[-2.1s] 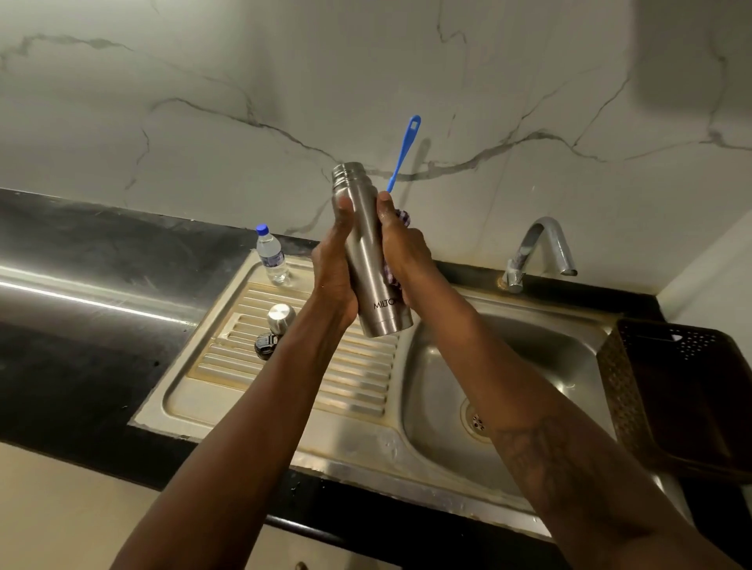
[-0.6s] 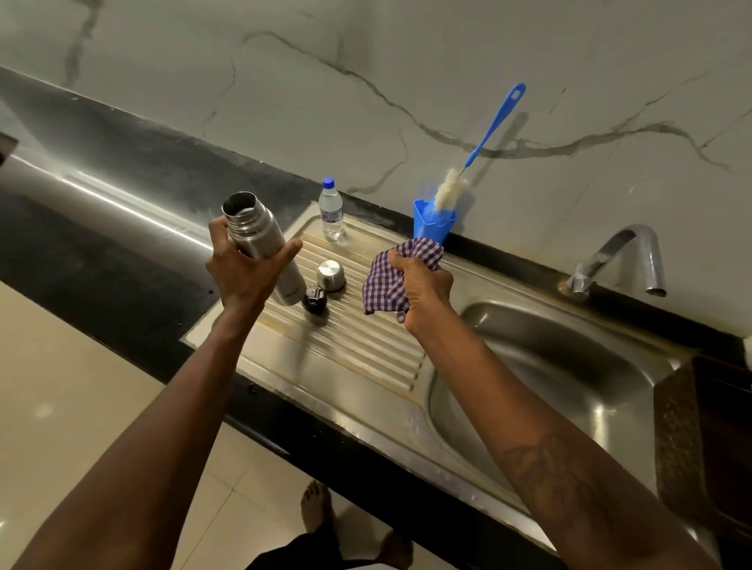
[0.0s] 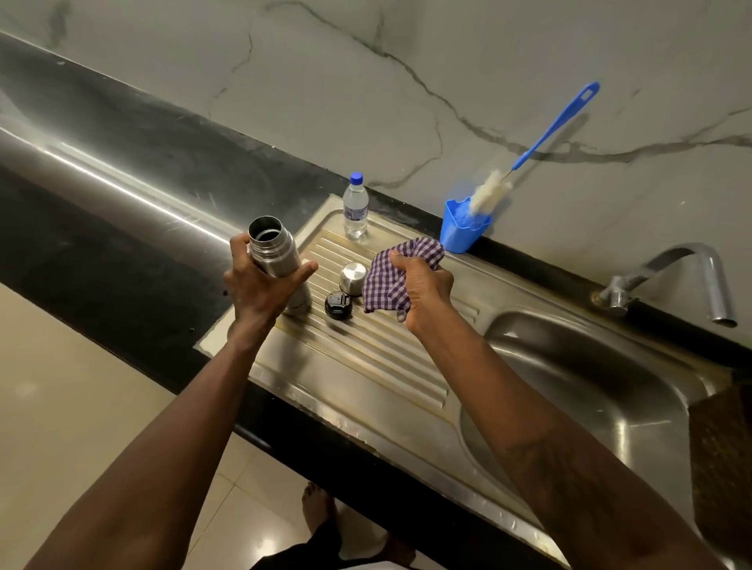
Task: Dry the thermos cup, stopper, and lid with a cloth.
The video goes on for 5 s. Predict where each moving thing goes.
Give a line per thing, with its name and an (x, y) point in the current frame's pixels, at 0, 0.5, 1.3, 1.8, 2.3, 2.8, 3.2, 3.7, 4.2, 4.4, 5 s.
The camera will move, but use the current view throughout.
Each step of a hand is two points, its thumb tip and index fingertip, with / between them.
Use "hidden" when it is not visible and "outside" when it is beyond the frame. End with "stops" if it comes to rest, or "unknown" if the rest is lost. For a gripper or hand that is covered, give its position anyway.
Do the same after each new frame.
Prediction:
purple checkered cloth: (395, 276) (390, 278) (407, 299) (415, 275) (474, 252) (514, 244) (524, 264) (530, 240) (543, 259) (554, 252) (521, 307)
black thermos stopper: (338, 306) (338, 306) (348, 302) (391, 291) (477, 295) (489, 252) (508, 242) (515, 242) (522, 241) (510, 280) (531, 270)
left hand: (316, 263)/(257, 238) (317, 273)/(264, 244) (367, 308)/(345, 285) (435, 301)/(405, 273) (496, 320)/(471, 263) (493, 266)/(490, 244) (496, 252)/(506, 231) (497, 222)/(535, 232) (507, 220)/(527, 241) (523, 208)/(518, 272) (544, 246)/(535, 256)
right hand: (386, 260)/(408, 267) (379, 264)/(404, 270) (424, 254)/(415, 282) (401, 258)/(400, 260) (477, 238)/(455, 259) (515, 224)/(494, 224) (555, 207)/(506, 231) (533, 216)/(525, 225) (573, 214)/(553, 232) (543, 237)/(543, 238) (531, 245)/(504, 255)

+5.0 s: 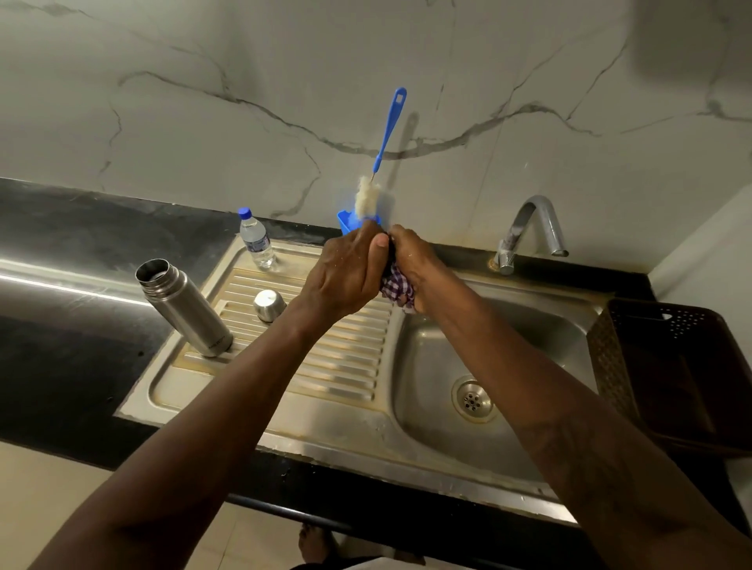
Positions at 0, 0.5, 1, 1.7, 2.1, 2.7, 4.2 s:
purple checkered cloth: (397, 287) (402, 246) (388, 285) (395, 294) (398, 275) (401, 268) (347, 308)
black thermos stopper: (389, 253) hidden hidden (387, 257) (376, 254) (360, 261) (286, 351)
left hand: (379, 229)/(381, 239) (368, 236)/(374, 267) (371, 223)/(372, 263) (372, 229)/(369, 259) (359, 224)/(381, 243) (369, 223)/(377, 245) (297, 341)/(267, 334)
right hand: (385, 231)/(371, 246) (396, 225)/(399, 241) (389, 232)/(380, 253) (379, 246)/(362, 256) (404, 225)/(390, 252) (427, 227)/(410, 246) (342, 267)/(357, 285)

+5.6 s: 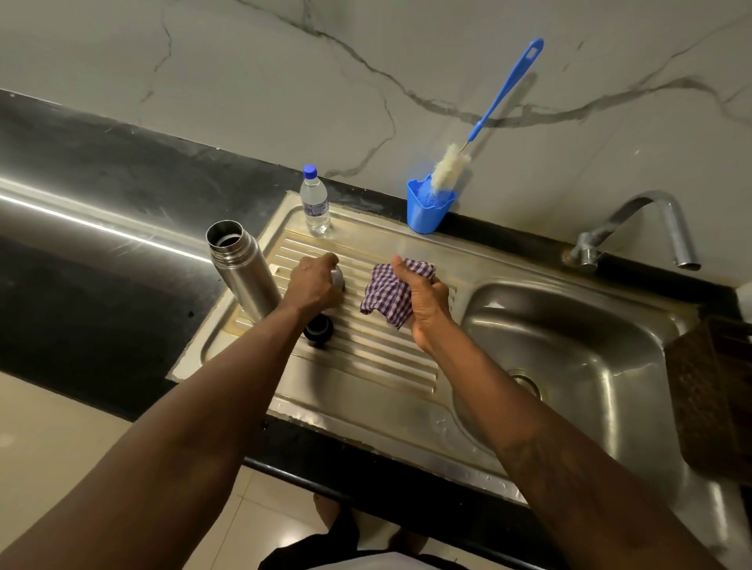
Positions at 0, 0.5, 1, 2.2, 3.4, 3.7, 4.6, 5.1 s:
purple checkered cloth: (390, 291) (418, 261) (493, 275) (504, 235) (501, 268) (516, 246) (500, 269) (496, 278)
steel cup-shaped thermos lid: (335, 277) (398, 273) (480, 267) hidden (477, 253) (481, 250) (495, 239) (496, 249)
left hand: (342, 288)/(335, 260) (419, 277)/(414, 266) (461, 288)/(460, 239) (457, 207)/(486, 226) (462, 194)/(470, 204) (467, 230)/(505, 263) (471, 214)/(480, 229) (476, 214)/(483, 224)
right hand: (392, 263)/(403, 275) (395, 254)/(397, 238) (498, 215)/(464, 240) (498, 217)/(492, 211) (498, 209)/(478, 218) (481, 226)/(508, 250) (520, 207)/(499, 221) (518, 206)/(489, 236)

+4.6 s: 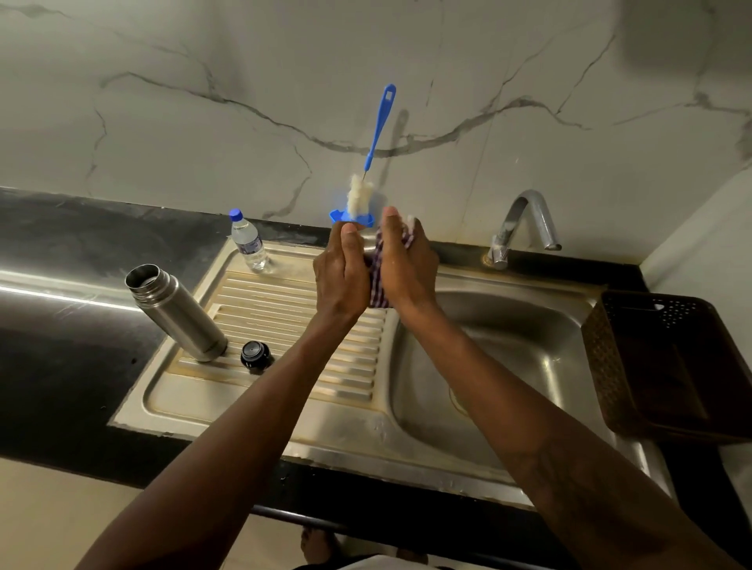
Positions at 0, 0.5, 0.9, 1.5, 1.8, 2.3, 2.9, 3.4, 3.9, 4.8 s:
purple checkered cloth: (380, 270) (383, 280) (385, 238) (392, 270) (392, 240) (406, 268) (385, 276) (396, 307) (392, 300) (387, 307)
steel cup-shaped thermos lid: (369, 246) (370, 253) (378, 243) (389, 229) (389, 230) (391, 232) (359, 263) (361, 280) (363, 271) (348, 282)
left hand: (348, 228)/(365, 240) (342, 226)/(358, 235) (361, 225)/(389, 227) (377, 235)/(384, 205) (355, 206)/(399, 221) (412, 234)/(387, 214) (370, 253)/(381, 250) (351, 242)/(357, 243) (358, 228)/(366, 287) (355, 284)/(359, 273)
right hand: (379, 216)/(374, 231) (386, 216)/(372, 245) (364, 229)/(378, 214) (397, 203)/(375, 227) (370, 228)/(380, 221) (434, 205)/(407, 236) (374, 247)/(368, 243) (362, 287)/(359, 279) (371, 293)/(365, 271) (371, 303)/(353, 278)

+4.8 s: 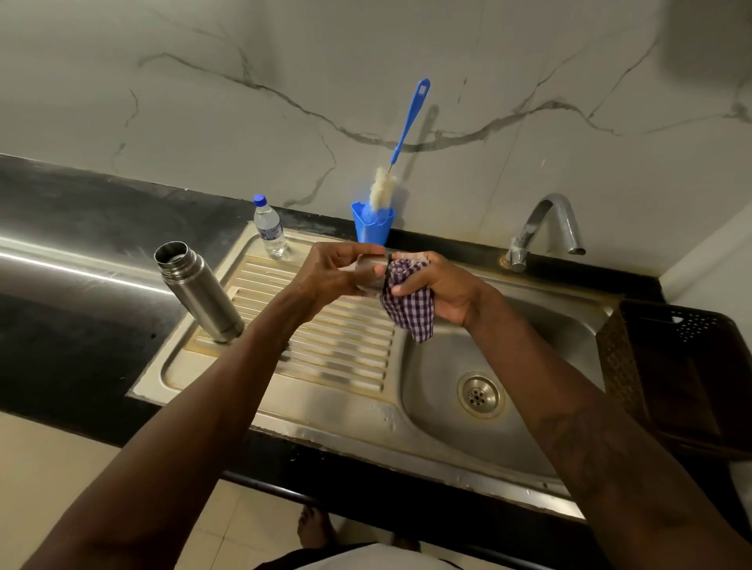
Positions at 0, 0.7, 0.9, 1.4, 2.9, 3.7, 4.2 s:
purple checkered cloth: (408, 300) (380, 301) (371, 305) (346, 308) (337, 299) (524, 303) (685, 356)
steel cup-shaped thermos lid: (372, 273) (354, 270) (338, 279) (319, 280) hidden (284, 300) (284, 300)
left hand: (378, 275)/(382, 265) (346, 293)/(355, 273) (334, 249)/(344, 266) (312, 302)/(312, 257) (314, 262)/(310, 269) (513, 271)/(508, 283) (655, 338)/(654, 344)
right hand: (393, 295)/(375, 269) (369, 293)/(353, 269) (354, 300)/(341, 277) (332, 296)/(319, 280) (338, 288)/(341, 269) (546, 297)/(549, 290) (737, 348)/(736, 330)

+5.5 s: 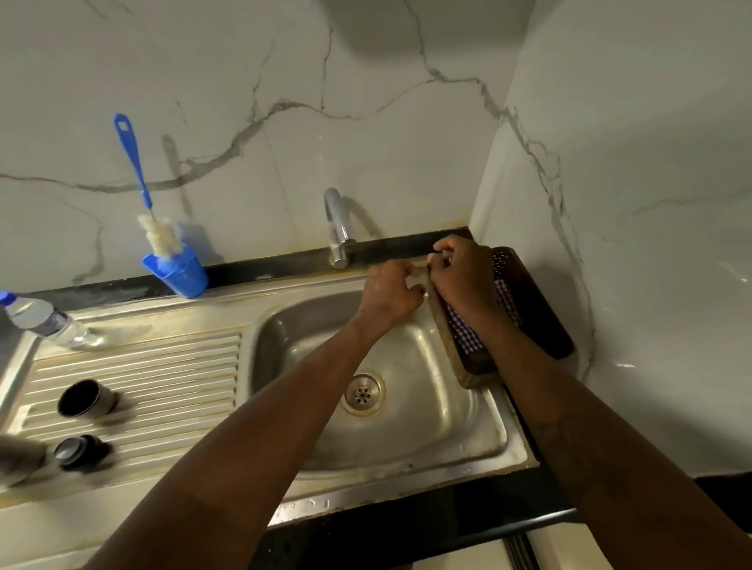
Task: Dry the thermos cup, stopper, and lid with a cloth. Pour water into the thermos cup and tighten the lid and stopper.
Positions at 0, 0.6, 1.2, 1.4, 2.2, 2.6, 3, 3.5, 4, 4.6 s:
stainless steel thermos bottle: (18, 458) (18, 458) (18, 458) (18, 458) outside outside (111, 352) (130, 364) (106, 370) (76, 374)
left hand: (421, 288)/(416, 278) (195, 322)/(187, 312) (35, 355)/(32, 346) (1, 365)/outside outside outside (44, 356)/(21, 330) (87, 366)/(67, 339) (27, 336)/(14, 341) (51, 325)/(12, 324)
right hand: (435, 254)/(437, 247) (212, 305)/(216, 298) (32, 350)/(38, 339) (18, 362)/(9, 354) outside outside (11, 375)/(38, 317) (51, 384)/(83, 327) (30, 381)/(79, 301) (38, 355)/(76, 299)

